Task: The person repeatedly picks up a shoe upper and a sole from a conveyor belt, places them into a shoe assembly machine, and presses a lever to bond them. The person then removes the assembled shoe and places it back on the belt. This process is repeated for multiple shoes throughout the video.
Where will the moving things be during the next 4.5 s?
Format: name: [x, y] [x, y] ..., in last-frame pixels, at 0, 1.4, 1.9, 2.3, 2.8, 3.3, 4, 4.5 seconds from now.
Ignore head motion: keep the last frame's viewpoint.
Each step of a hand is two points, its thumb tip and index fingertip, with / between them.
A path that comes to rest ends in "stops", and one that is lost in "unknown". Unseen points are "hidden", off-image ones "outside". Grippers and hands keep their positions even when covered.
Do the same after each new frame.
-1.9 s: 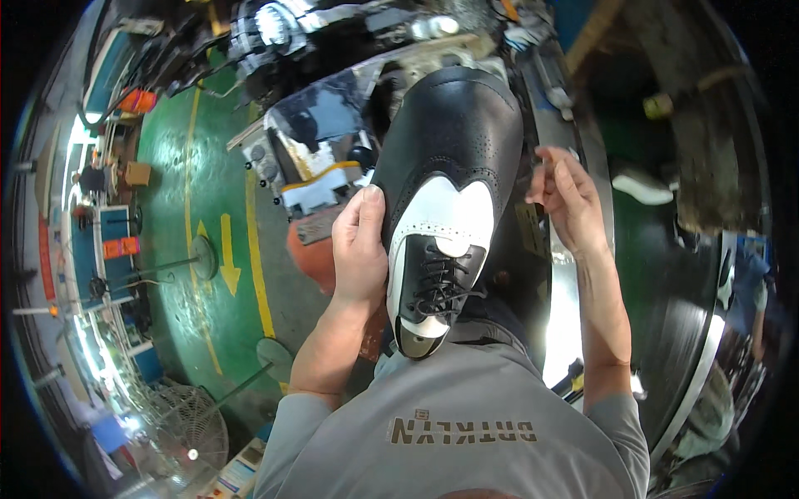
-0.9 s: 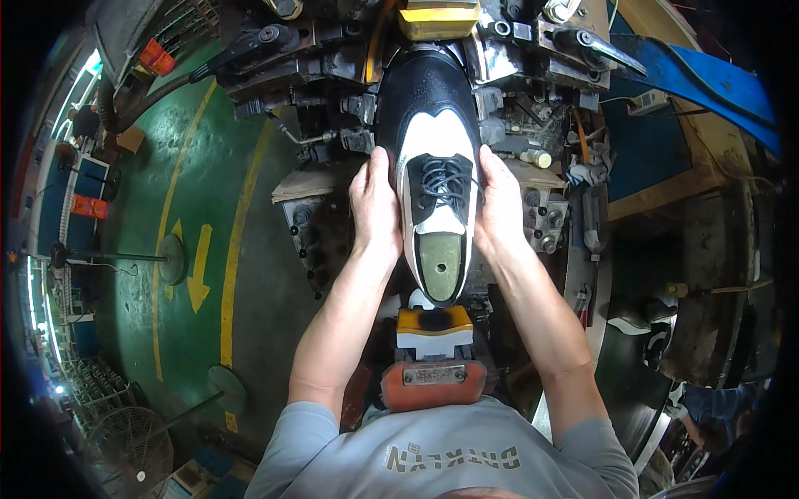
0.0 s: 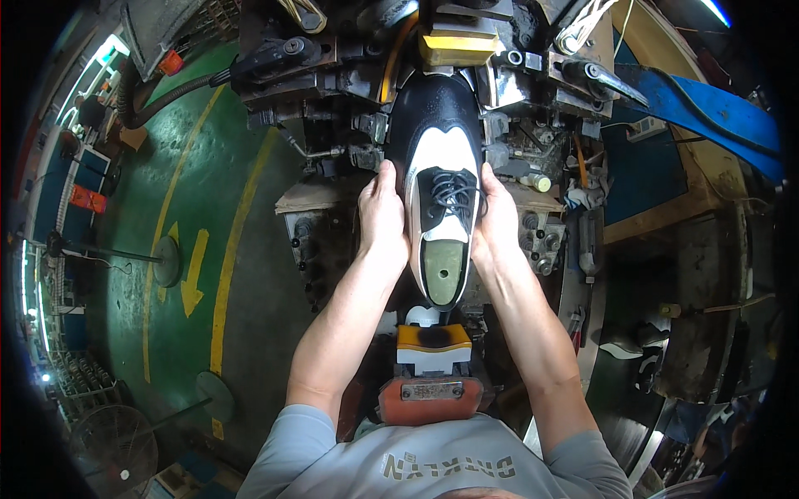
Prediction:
black and white wingtip shoe on a last: [439, 187] [437, 185] [438, 211] stops
black and white wingtip shoe on a last: [422, 317] [422, 317] [422, 317] [422, 317] [422, 317] [388, 323] [443, 476] [613, 447]
left hand: [383, 160]/[408, 161] [373, 225]/[394, 224] [317, 285]/[298, 274] [304, 292]/[292, 279] [428, 339]/[422, 320] [404, 349]/[396, 321] [387, 442]/[441, 407] [578, 419]/[571, 421]
right hand: [483, 164]/[463, 161] [482, 174]/[448, 179] [505, 233]/[486, 228] [517, 268]/[500, 265] [511, 274]/[492, 274] [522, 286]/[510, 283] [550, 412]/[540, 384] [607, 448]/[592, 435]

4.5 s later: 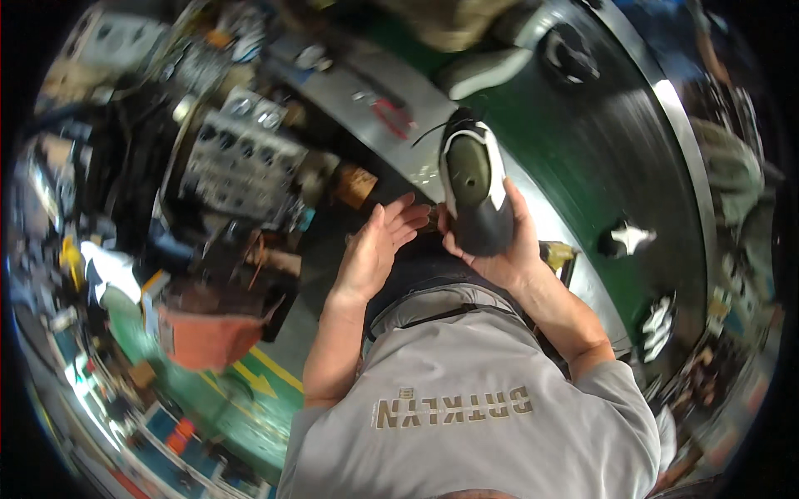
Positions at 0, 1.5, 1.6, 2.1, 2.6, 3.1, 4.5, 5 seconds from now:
black and white wingtip shoe on a last: [474, 185] [606, 192] stops
black and white laced shoe upper: [571, 55] [580, 79] [579, 113] [583, 75] [539, 87] [567, 138] [518, 174] [484, 210]
olive green shoe last: [531, 25] [531, 25] [531, 25] [524, 35] [560, 126] [597, 146] [475, 218] [478, 289]
left hand: [375, 205]/[414, 199] [526, 134]/[520, 115] [547, 136]/[536, 102] [512, 163]/[509, 166] [445, 164]/[442, 160] [454, 146]/[466, 162] [432, 192]/[444, 189] [452, 189]/[461, 204]
right hand: [510, 179]/[454, 189] [555, 84]/[562, 92] [544, 110]/[552, 117] [507, 36]/[527, 53] [565, 117]/[580, 113] [598, 133]/[601, 129] [571, 142]/[558, 136] [507, 122]/[494, 125]

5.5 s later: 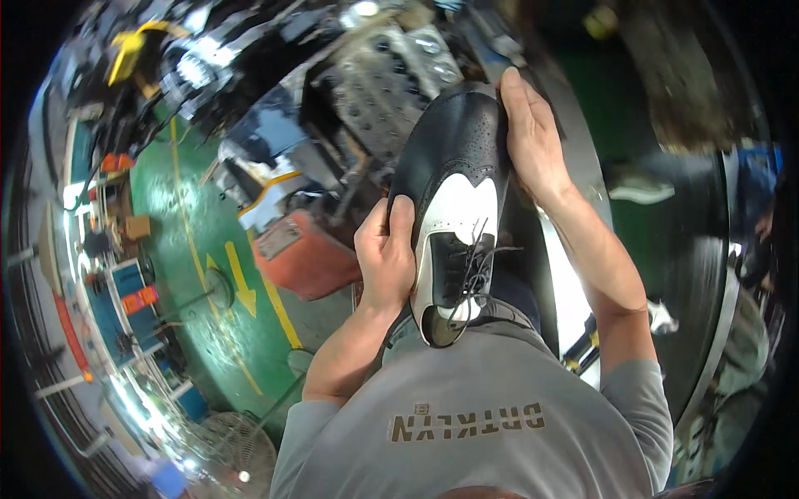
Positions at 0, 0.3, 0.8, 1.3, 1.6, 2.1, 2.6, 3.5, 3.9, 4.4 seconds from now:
black and white laced shoe upper: [457, 212] [242, 182] [177, 139] [184, 106] [182, 107] [194, 103] [197, 102] [194, 104] [193, 114] [193, 114]
olive green shoe last: [442, 324] [267, 297] [198, 198] [202, 148] [197, 147] [210, 146] [211, 147] [204, 151] stops
left hand: [403, 198]/[418, 222] [248, 187]/[273, 189] [189, 140]/[205, 128] [189, 111]/[203, 101] [186, 110]/[201, 97] [196, 111]/[212, 99] [204, 119]/[215, 105] [190, 114]/[215, 97] [203, 133]/[225, 117] [268, 204]/[286, 199]
right hand: [502, 74]/[476, 89] [309, 37]/[296, 66] [239, 73]/[236, 92] [242, 52]/[239, 64] [241, 51]/[236, 62] [247, 53]/[244, 63] [253, 60]/[250, 64] [253, 63]/[247, 76] [321, 62]/[323, 65] [457, 104]/[456, 105]

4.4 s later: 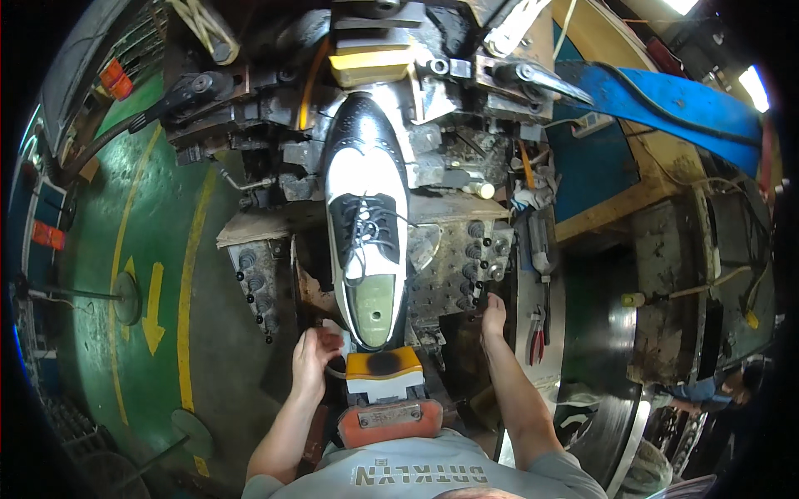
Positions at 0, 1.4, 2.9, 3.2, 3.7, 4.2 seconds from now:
black and white wingtip shoe on a last: hidden [262, 434] [580, 473] stops
black and white laced shoe upper: hidden hidden [569, 437] [570, 436] [566, 454] [566, 426]
olive green shoe last: [578, 395] [578, 395] [578, 395] [578, 395] [578, 395] [589, 417]
left hand: [309, 327]/[327, 329] [227, 422]/[224, 403] [549, 427]/[544, 426] [561, 433]/[556, 431] [571, 463]/[570, 455] [567, 447]/[568, 441]
right hand: [488, 295]/[483, 293] [485, 346]/[471, 343] [583, 475]/[577, 471] [556, 453]/[562, 450] [605, 431]/[604, 429] [595, 407]/[592, 408]

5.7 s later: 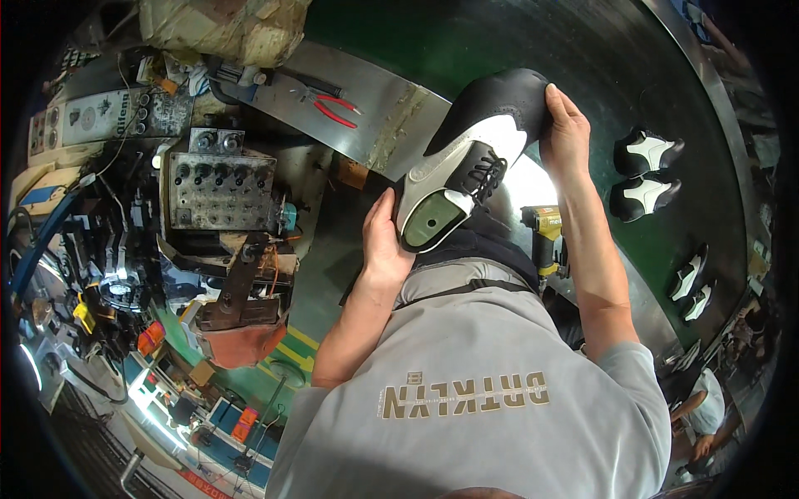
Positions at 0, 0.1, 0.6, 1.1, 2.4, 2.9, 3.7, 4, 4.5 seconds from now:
black and white laced shoe upper: [474, 156] [468, 171] [352, 238] [190, 314] [137, 295] [139, 290] [140, 285] [138, 291] [133, 300]
olive green shoe last: [432, 221] [434, 243] [373, 322] [229, 376] [155, 317] [158, 313] [158, 312] [156, 318] [149, 327]
left hand: [388, 188]/[407, 182] [392, 197]/[414, 197] [307, 235]/[328, 251] [183, 326]/[191, 310] [138, 308]/[139, 294] [141, 302]/[143, 286] [153, 293]/[152, 285] [155, 295]/[165, 278] [158, 301]/[164, 287]
right hand: [551, 88]/[536, 85] [535, 87]/[521, 86] [333, 125]/[332, 137] [126, 255]/[139, 258] [127, 264]/[132, 270] [130, 257]/[135, 264] [137, 252]/[139, 259] [126, 259]/[137, 272] [124, 266]/[133, 278]

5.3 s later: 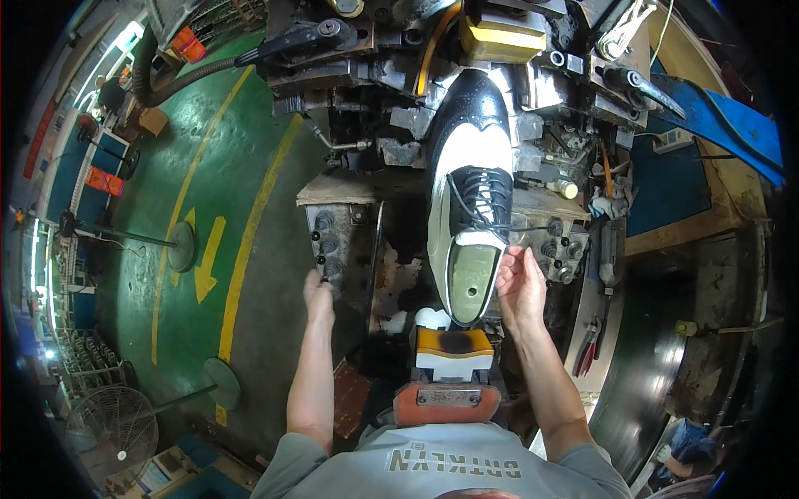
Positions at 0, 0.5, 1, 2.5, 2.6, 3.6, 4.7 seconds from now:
black and white laced shoe upper: [432, 319] [432, 319] hidden [566, 461] [565, 464] [609, 449] [584, 487]
black and white laced shoe upper: [471, 193] [471, 193] [471, 193] [471, 193] [471, 193] [429, 178] [487, 303]
olive green shoe last: [471, 283] [471, 283] [471, 283] [471, 283] [471, 283] [385, 201] hidden
left hand: [331, 284]/[318, 267] [355, 302]/[346, 285] [447, 359]/[449, 334] [587, 478]/[605, 419] [590, 476]/[602, 431] [425, 226]/[371, 180] [459, 352]/[524, 305]
right hand: [533, 251]/[514, 250] [543, 296]/[528, 295] [535, 326]/[522, 326] [516, 482]/[561, 444] [515, 486]/[558, 449] [608, 450]/[605, 442] [567, 429]/[563, 423]

